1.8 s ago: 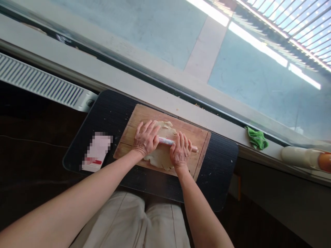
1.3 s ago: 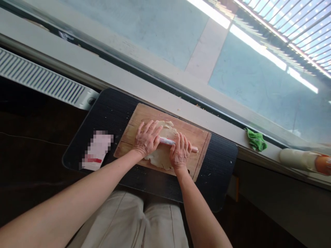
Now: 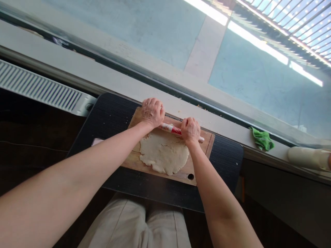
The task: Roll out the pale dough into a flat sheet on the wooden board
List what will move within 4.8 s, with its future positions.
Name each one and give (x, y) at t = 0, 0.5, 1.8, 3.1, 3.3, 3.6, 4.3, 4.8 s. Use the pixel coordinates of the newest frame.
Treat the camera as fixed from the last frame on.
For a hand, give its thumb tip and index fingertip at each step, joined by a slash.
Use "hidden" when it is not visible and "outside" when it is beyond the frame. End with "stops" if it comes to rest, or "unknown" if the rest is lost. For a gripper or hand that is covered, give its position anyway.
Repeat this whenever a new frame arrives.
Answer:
wooden rolling pin with red and white label: (173, 130) (172, 129) (171, 136) (164, 147) (164, 154) (161, 147) (161, 148) (160, 122)
left hand: (164, 108)/(163, 107) (166, 115)/(167, 109) (163, 127)/(166, 117) (164, 150)/(161, 135) (159, 155)/(156, 141) (149, 142)/(148, 129) (156, 154)/(155, 149) (153, 134)/(154, 130)
right hand: (186, 120)/(185, 124) (184, 123)/(184, 123) (177, 134)/(179, 125) (172, 133)/(172, 125) (175, 141)/(174, 133) (170, 130)/(169, 121) (189, 141)/(187, 135) (176, 149)/(176, 151)

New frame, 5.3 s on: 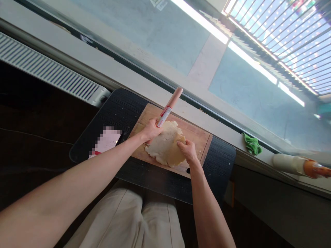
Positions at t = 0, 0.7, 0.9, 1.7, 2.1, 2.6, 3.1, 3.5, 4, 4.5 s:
wooden rolling pin with red and white label: (164, 116) (162, 116) (162, 116) (159, 114) (152, 111) (192, 122) (180, 133) (170, 137) (179, 148) (181, 140)
pale dough sheet: (165, 144) (165, 144) (164, 144) (163, 146) (149, 143) (180, 149) (179, 150) stops
left hand: (163, 129)/(163, 124) (163, 129)/(163, 124) (163, 129)/(161, 125) (162, 130)/(160, 126) (153, 124)/(154, 118) (184, 132)/(186, 127) (175, 143)/(173, 139) (169, 146)/(165, 143) (169, 150)/(172, 148) (177, 132)/(177, 121)
right hand: (178, 142)/(176, 141) (175, 141)/(174, 143) (173, 141)/(172, 141) (169, 144)/(168, 145) (157, 145)/(158, 137) (196, 153)/(197, 151) (193, 147)/(192, 152) (192, 150)/(190, 152) (207, 140)/(204, 136) (198, 136)/(197, 131)

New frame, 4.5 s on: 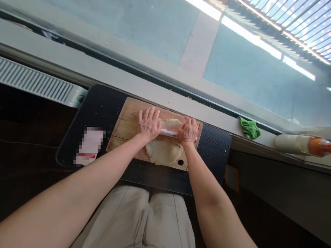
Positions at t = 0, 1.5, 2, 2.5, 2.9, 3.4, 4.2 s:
wooden rolling pin with red and white label: (167, 133) (165, 129) (164, 128) (163, 124) (164, 125) (163, 129) (165, 144)
left hand: (160, 125)/(159, 113) (160, 122)/(162, 112) (158, 124)/(159, 115) (156, 110)/(156, 103) (156, 119)/(158, 113) (156, 124)/(158, 115) (157, 138)/(161, 127)
right hand: (184, 126)/(184, 121) (182, 123)/(182, 116) (184, 119)/(185, 113) (184, 114)/(184, 109) (181, 121)/(181, 114) (180, 128)/(180, 121) (185, 143)/(183, 140)

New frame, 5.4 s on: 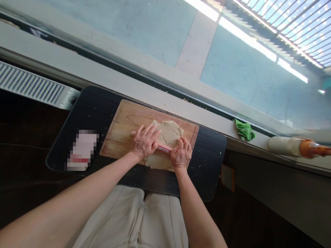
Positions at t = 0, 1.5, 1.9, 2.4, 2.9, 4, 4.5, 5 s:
wooden rolling pin with red and white label: (160, 147) (165, 136) (160, 136) (141, 137) (139, 143) (137, 134) (143, 129) (138, 128)
pale dough sheet: (164, 145) (164, 145) (164, 145) (161, 146) (162, 146) (158, 148) (156, 148) (162, 140)
left hand: (158, 142)/(161, 131) (164, 120)/(165, 114) (152, 141)/(153, 136) (142, 148)/(139, 148) (146, 150)/(143, 148) (143, 142)/(141, 139) (149, 138)/(146, 132) (141, 136)/(137, 133)
right hand: (178, 147)/(178, 139) (195, 131)/(194, 126) (174, 156)/(178, 154) (169, 160)/(169, 162) (174, 159)/(174, 166) (172, 155)/(173, 163) (170, 137)/(173, 141) (179, 147)/(179, 149)

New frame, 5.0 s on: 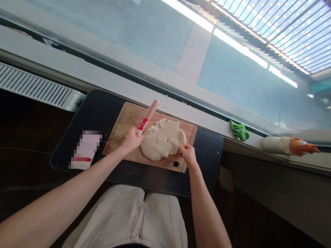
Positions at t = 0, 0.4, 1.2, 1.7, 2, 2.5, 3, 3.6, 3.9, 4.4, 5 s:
wooden rolling pin with red and white label: (141, 128) (156, 145) (157, 158) (159, 147) (159, 155) (159, 144) (156, 154) (156, 158) (156, 161) (156, 159) (156, 157)
left hand: (143, 136)/(140, 133) (154, 150)/(153, 148) (152, 161)/(156, 158) (159, 146)/(161, 136) (157, 155)/(159, 142) (154, 145)/(157, 139) (147, 144)/(152, 140) (154, 151)/(158, 141) (154, 154)/(158, 144) (156, 154)/(159, 145) (160, 159)/(159, 150)
right hand: (179, 146)/(179, 148) (177, 151)/(177, 155) (193, 148)/(191, 146) (179, 142)/(176, 139) (176, 151)/(174, 150) (176, 148)/(175, 145) (175, 151)/(173, 150) (176, 152)/(174, 150) (176, 157)/(174, 157) (176, 155)/(174, 156) (177, 150)/(175, 152)

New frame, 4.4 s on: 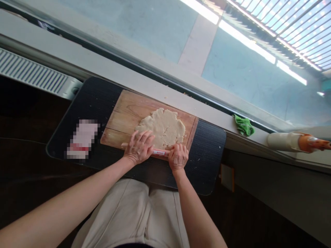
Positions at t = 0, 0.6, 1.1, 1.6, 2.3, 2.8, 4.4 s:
wooden rolling pin with red and white label: (154, 151) (154, 149) (156, 143) (153, 151) stops
left hand: (154, 145)/(157, 136) (158, 150)/(158, 142) (153, 135)/(155, 126) (155, 151)/(159, 137) unknown
right hand: (175, 148)/(173, 148) (176, 143)/(175, 145) (180, 133)/(178, 133) (189, 139)/(187, 137) (181, 137)/(181, 139) (176, 138)/(177, 145) unknown

